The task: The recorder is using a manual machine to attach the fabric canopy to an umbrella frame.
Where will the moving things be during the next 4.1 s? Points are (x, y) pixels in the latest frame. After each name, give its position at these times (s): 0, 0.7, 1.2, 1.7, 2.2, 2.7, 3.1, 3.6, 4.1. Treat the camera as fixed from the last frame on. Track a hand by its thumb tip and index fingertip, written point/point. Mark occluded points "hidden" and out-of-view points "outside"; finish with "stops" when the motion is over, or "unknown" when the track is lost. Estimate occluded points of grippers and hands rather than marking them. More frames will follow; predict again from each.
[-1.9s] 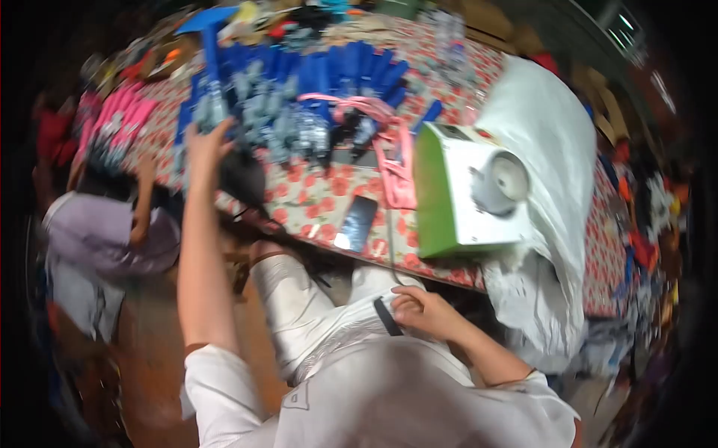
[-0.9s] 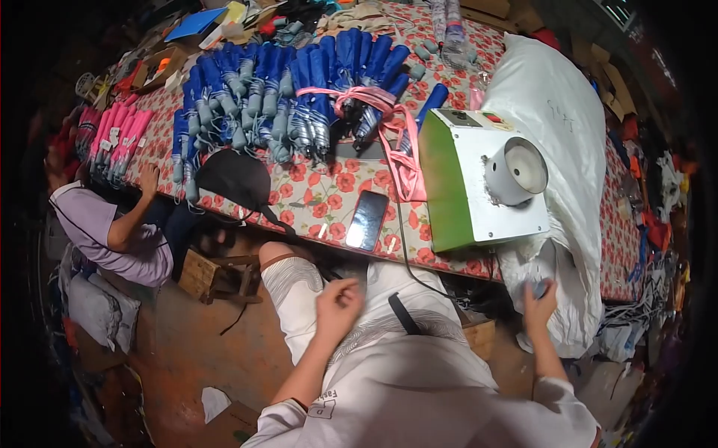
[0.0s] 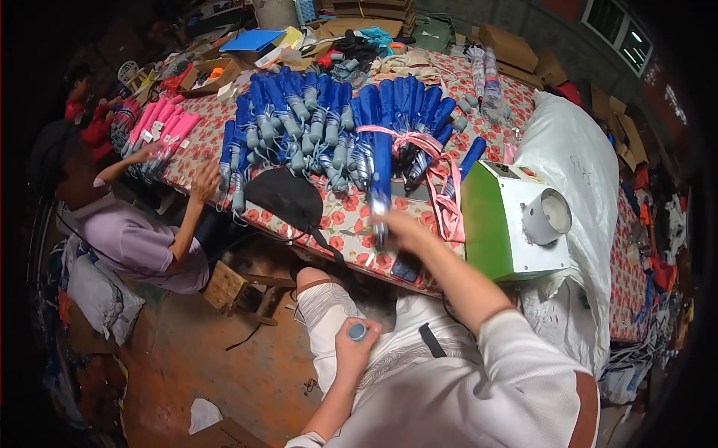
blue folded umbrella: (381, 179) (599, 190) (578, 248) (570, 206) (615, 215) hidden (656, 109) (615, 170) (565, 160)
grey plastic umbrella handle: (357, 332) (391, 320) (399, 329) (399, 320) (431, 315) (588, 211) (584, 219) (465, 329) (426, 330)
left hand: (381, 334)/(371, 332) (413, 320)/(397, 311) (424, 327)/(410, 319) (421, 318)/(405, 313) (453, 319)/(439, 302) (504, 346)/(503, 299) (486, 333)/(479, 292) (458, 352)/(471, 353) (436, 340)/(432, 332)
right hand: (372, 233)/(372, 234) (552, 240)/(506, 270) (501, 302)/(467, 313) (434, 295)/(442, 279) (583, 246)/(538, 280) unknown

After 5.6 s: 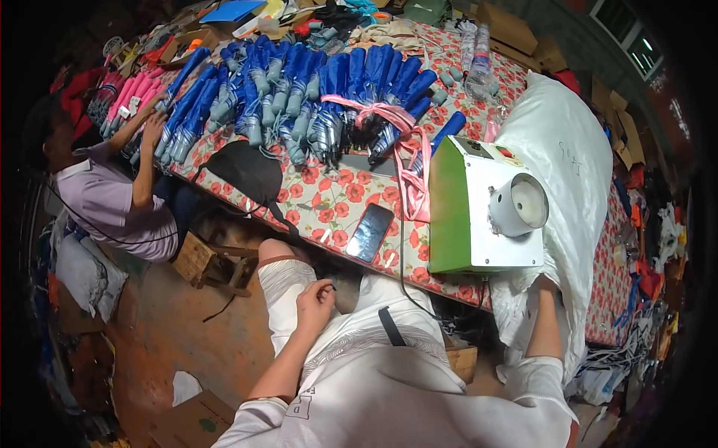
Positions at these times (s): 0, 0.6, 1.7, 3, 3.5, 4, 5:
blue folded umbrella: hidden hidden (343, 194) (343, 166) (359, 171) (394, 156) (284, 238)
grey plastic umbrella handle: hidden (429, 323) (322, 298) (301, 325) (337, 317) (333, 301) hidden
left hand: (331, 296)/(331, 285) (388, 315)/(393, 294) (345, 305)/(334, 300) (346, 315)/(304, 308) (374, 313)/(346, 307) (344, 298)/(338, 292) (341, 307)/(338, 298)
right hand: (549, 269)/(537, 258) (418, 334)/(435, 312) (324, 277)/(327, 266) (336, 311)/(334, 306) (347, 284)/(352, 283) (356, 298)/(356, 296) (342, 320)/(347, 320)

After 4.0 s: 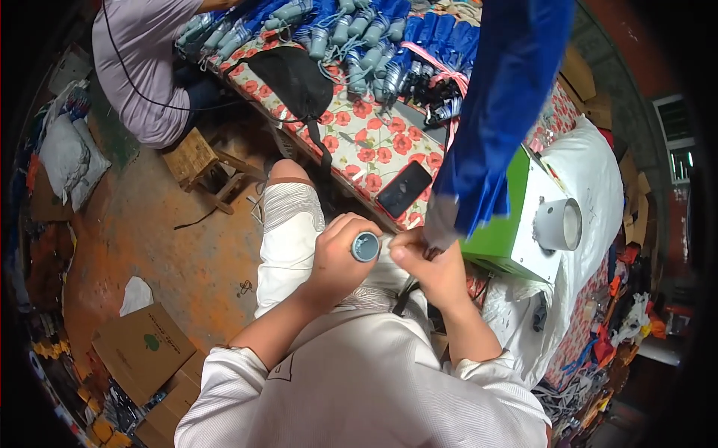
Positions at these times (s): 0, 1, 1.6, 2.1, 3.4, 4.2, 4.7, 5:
blue folded umbrella: (494, 129) (323, 162) (255, 177) (218, 238) (235, 228) (232, 244) (231, 240) (233, 245)
grey plastic umbrella handle: (365, 246) hidden hidden hidden (309, 260) (321, 269) stops
left hand: (376, 247)/(376, 239) (354, 255)/(354, 244) (353, 248)/(349, 226) (306, 261)/(301, 259) (316, 283)/(315, 271) (327, 291)/(331, 278) stops
right hand: (399, 251)/(397, 249) (356, 269)/(359, 270) (346, 268)/(349, 258) (292, 275)/(303, 266) (308, 261)/(309, 255) (316, 276)/(313, 266) (314, 276)/(309, 268) (316, 279)/(309, 270)

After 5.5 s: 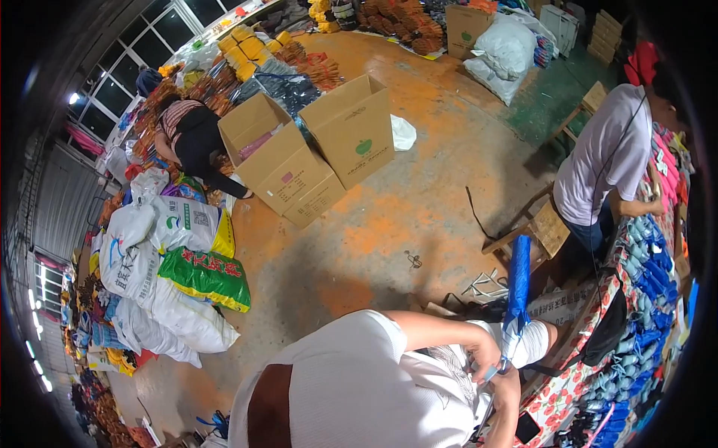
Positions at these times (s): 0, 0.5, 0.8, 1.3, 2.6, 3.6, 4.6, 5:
blue folded umbrella: (517, 302) (505, 297) (518, 303) (506, 302) (572, 339) (585, 353) (591, 340) (585, 308)
grey plastic umbrella handle: (490, 373) (487, 372) (489, 374) (487, 376) (494, 384) (515, 382) (529, 365) (527, 364)
left hand: (472, 381)/(478, 382) (469, 380)/(476, 380) (470, 381)/(479, 381) (467, 382)/(476, 382) (485, 394)/(498, 391) (514, 385)/(526, 381) (524, 376)/(534, 374) (529, 366)/(530, 360)
right hand: (488, 372)/(493, 368) (482, 372)/(487, 364) (487, 372)/(490, 366) (482, 375)/(486, 366) (504, 389)/(507, 389) (516, 392)/(519, 395) (524, 384)/(528, 383) (532, 369)/(531, 369)

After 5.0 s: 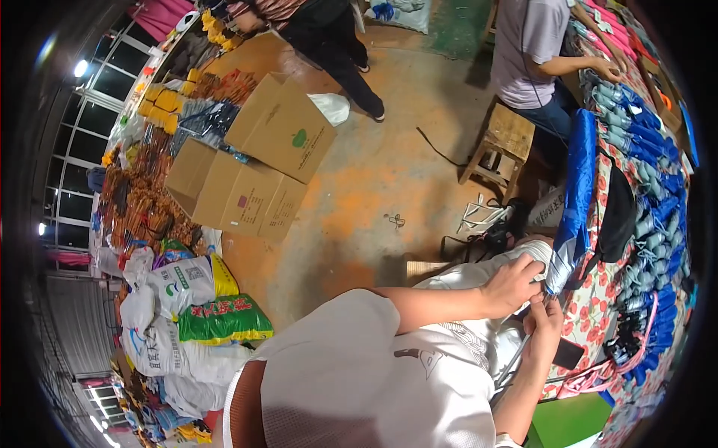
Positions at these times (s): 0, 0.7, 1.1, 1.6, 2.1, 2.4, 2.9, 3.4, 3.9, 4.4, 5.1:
blue folded umbrella: (576, 207) (566, 213) (615, 254) (614, 258) (605, 243) (597, 247) hidden hidden hidden hidden hidden
grey plastic umbrella handle: (532, 293) (526, 294) (522, 295) (544, 324) (544, 331) (541, 346) (526, 316) (522, 329) (521, 337) (512, 340) (516, 332)
left hand: (537, 294)/(535, 287) (519, 302)/(521, 295) (541, 318)/(541, 292) (563, 356)/(565, 322) (565, 354)/(569, 326) (558, 363)/(563, 345) (532, 326)/(535, 321) (521, 344)/(528, 337) (520, 349)/(527, 342) (508, 352)/(515, 345) (517, 346)/(524, 340)
right hand: (538, 298)/(538, 298) (529, 312)/(526, 312) (543, 325)/(547, 318) (533, 332)/(538, 320) (533, 319)/(532, 316) (535, 314)/(533, 320) unknown

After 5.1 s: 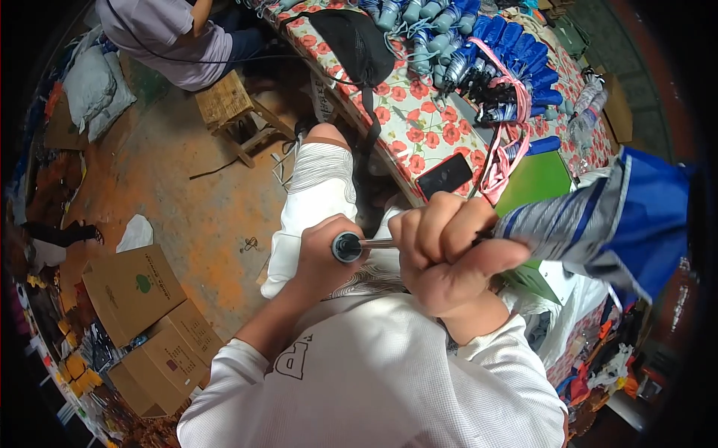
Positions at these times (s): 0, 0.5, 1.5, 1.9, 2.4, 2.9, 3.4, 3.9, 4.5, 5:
blue folded umbrella: (595, 222) (572, 176) (578, 172) (592, 193) (659, 318) hidden hidden hidden (631, 205) (476, 150)
grey plastic umbrella handle: (347, 248) (357, 250) (375, 233) (382, 233) (441, 247) (610, 270) (611, 256) (503, 284) (426, 243) hidden
left hand: (368, 251)/(360, 245) (370, 247)/(363, 245) (387, 234)/(378, 230) (394, 234)/(383, 228) (457, 265)/(453, 247) (493, 281)/(509, 230) (446, 251)/(452, 215) (498, 283)/(514, 257) (436, 257)/(432, 246) (405, 250)/(404, 240)
right hand: (533, 250)/(454, 254) (481, 212)/(432, 232) (421, 218)/(431, 204) (430, 218)/(442, 213) (632, 303)/(595, 309) unknown

